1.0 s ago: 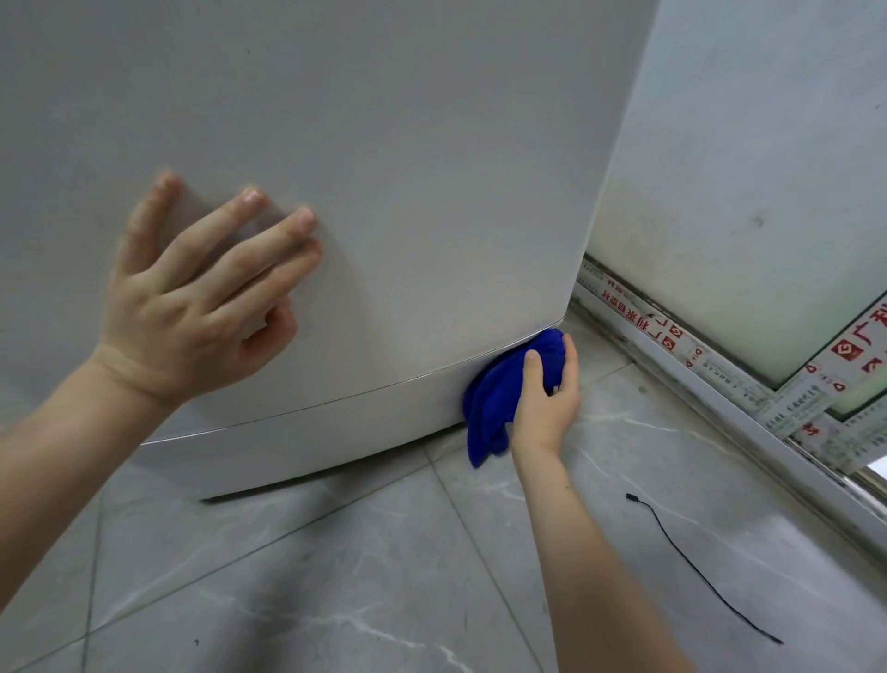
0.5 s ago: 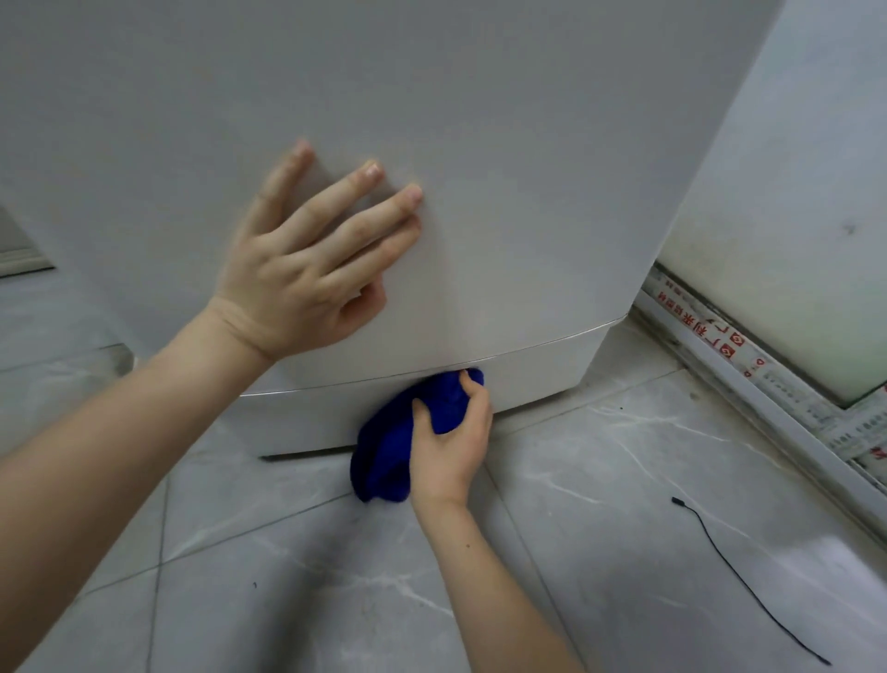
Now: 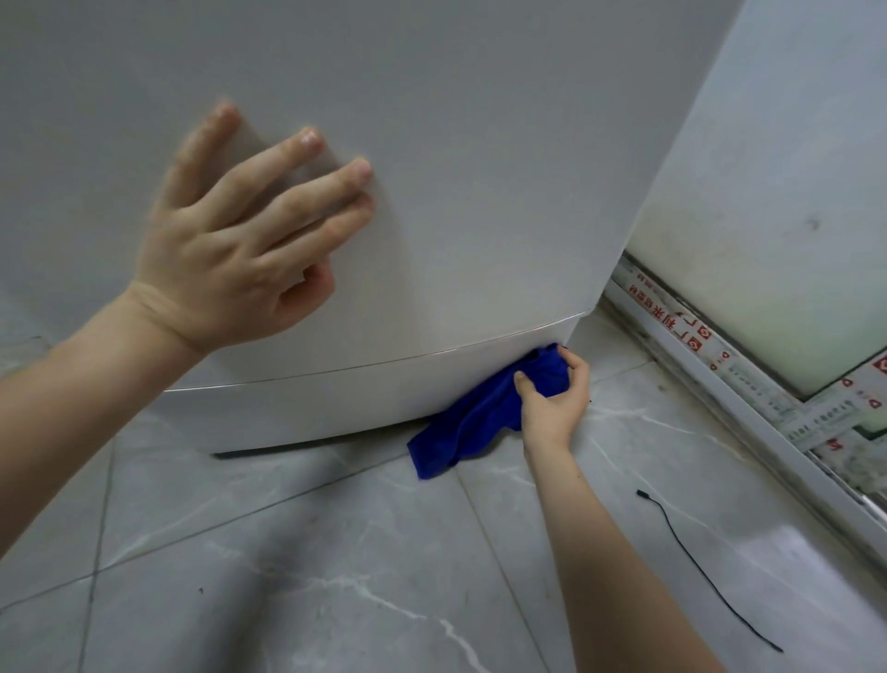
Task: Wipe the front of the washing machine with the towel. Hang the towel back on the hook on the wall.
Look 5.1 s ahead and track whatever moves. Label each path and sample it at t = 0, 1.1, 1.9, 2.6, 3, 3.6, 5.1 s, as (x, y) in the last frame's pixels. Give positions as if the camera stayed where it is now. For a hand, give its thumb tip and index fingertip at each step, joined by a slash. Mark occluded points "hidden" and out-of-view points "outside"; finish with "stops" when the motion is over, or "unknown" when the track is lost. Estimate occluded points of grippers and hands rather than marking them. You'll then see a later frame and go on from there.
blue towel: (488, 411) (488, 392) (305, 450) (197, 462) (144, 473) (195, 474) hidden
left hand: (309, 225)/(356, 174) (313, 226)/(358, 176) (312, 232)/(360, 181) (104, 311)/(112, 250) (79, 314)/(89, 251) (73, 314)/(90, 250) unknown
right hand: (515, 375)/(551, 351) (508, 362)/(549, 336) (359, 414)/(410, 400) (233, 424)/(295, 419) (170, 432)/(238, 427) (231, 452)/(277, 437) unknown

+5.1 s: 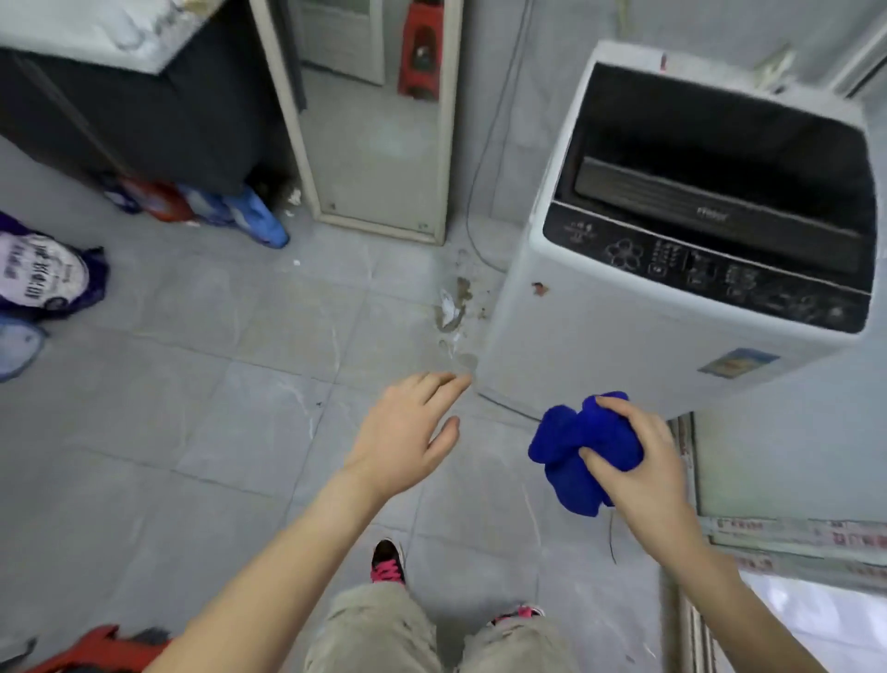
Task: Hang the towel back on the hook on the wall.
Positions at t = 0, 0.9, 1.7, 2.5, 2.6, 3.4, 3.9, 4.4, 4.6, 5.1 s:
blue towel: (582, 448) (196, 421) outside outside outside outside hidden hidden hidden hidden
left hand: (455, 416)/(464, 379) outside outside outside outside unknown
right hand: (588, 458)/(591, 406) (227, 400)/(115, 330) outside outside outside unknown

